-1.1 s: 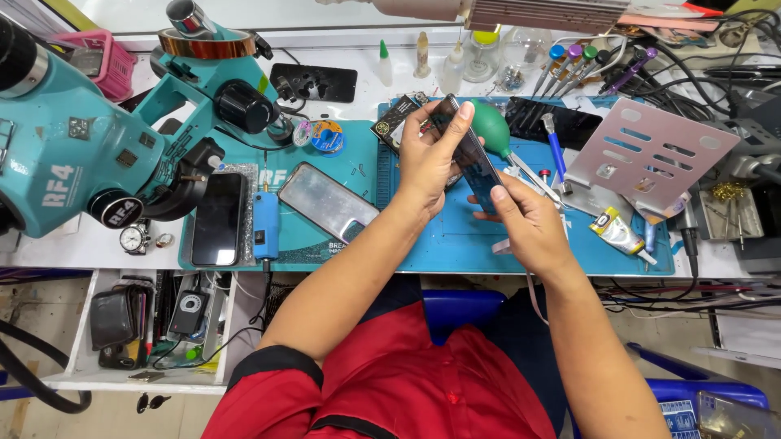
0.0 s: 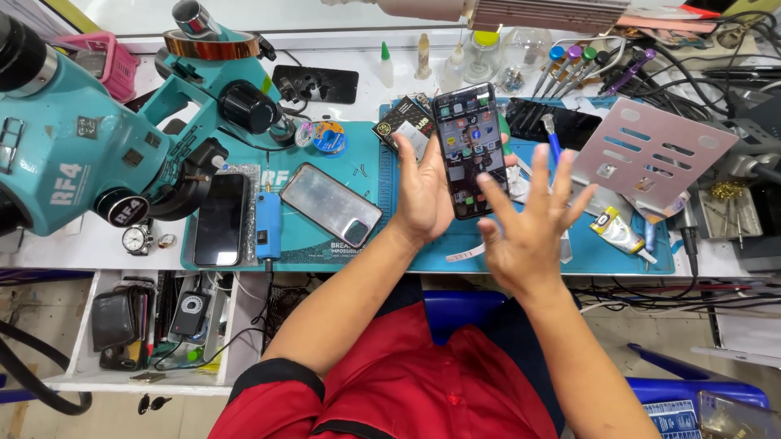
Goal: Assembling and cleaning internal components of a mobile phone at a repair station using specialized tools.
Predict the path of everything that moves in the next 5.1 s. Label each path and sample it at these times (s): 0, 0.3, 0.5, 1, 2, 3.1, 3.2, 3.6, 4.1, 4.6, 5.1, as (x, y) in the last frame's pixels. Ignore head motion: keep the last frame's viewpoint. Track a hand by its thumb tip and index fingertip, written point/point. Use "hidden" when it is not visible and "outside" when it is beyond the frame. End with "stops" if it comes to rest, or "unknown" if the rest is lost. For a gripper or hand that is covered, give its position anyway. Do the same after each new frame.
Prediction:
black smartphone with charging cable: (471, 150) (471, 152) (474, 155) (479, 160) (480, 160) (477, 173) (479, 176) (482, 182) (467, 163) (461, 157) (474, 170)
left hand: (398, 138)/(470, 113) (391, 137)/(469, 116) (400, 139)/(476, 120) (405, 138)/(491, 126) (409, 141)/(492, 128) (402, 150)/(470, 124) (405, 153)/(477, 130) (407, 156)/(473, 134) (391, 147)/(468, 124) (384, 143)/(464, 119) (393, 150)/(464, 126)
right hand: (480, 225)/(487, 182) (538, 194)/(543, 204) (495, 229)/(504, 179) (479, 223)/(483, 171) (483, 221)/(484, 175) (471, 214)/(464, 163) (478, 192)/(474, 142) (465, 190)/(462, 137) (459, 243)/(450, 196) (487, 243)/(476, 197) (483, 252)/(478, 200)

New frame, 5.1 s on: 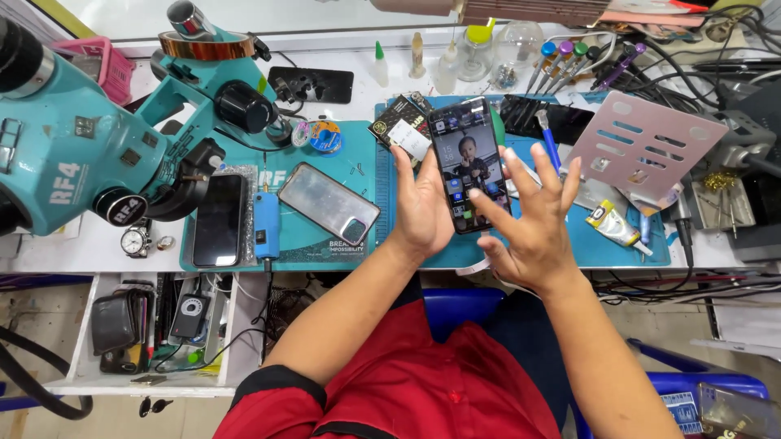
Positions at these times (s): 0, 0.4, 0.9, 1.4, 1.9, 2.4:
black smartphone with charging cable: (470, 165) (473, 180) (468, 182) (464, 176) (479, 191) (466, 179)
left hand: (389, 146)/(459, 121) (395, 160)/(468, 143) (392, 162)/(464, 141) (390, 160)/(467, 144) (407, 167)/(467, 153) (392, 163)/(469, 142)
right hand: (480, 245)/(474, 194) (481, 237)/(474, 187) (490, 227)/(482, 181) (485, 246)/(479, 198) (456, 209)/(462, 150) (516, 219)/(517, 195)

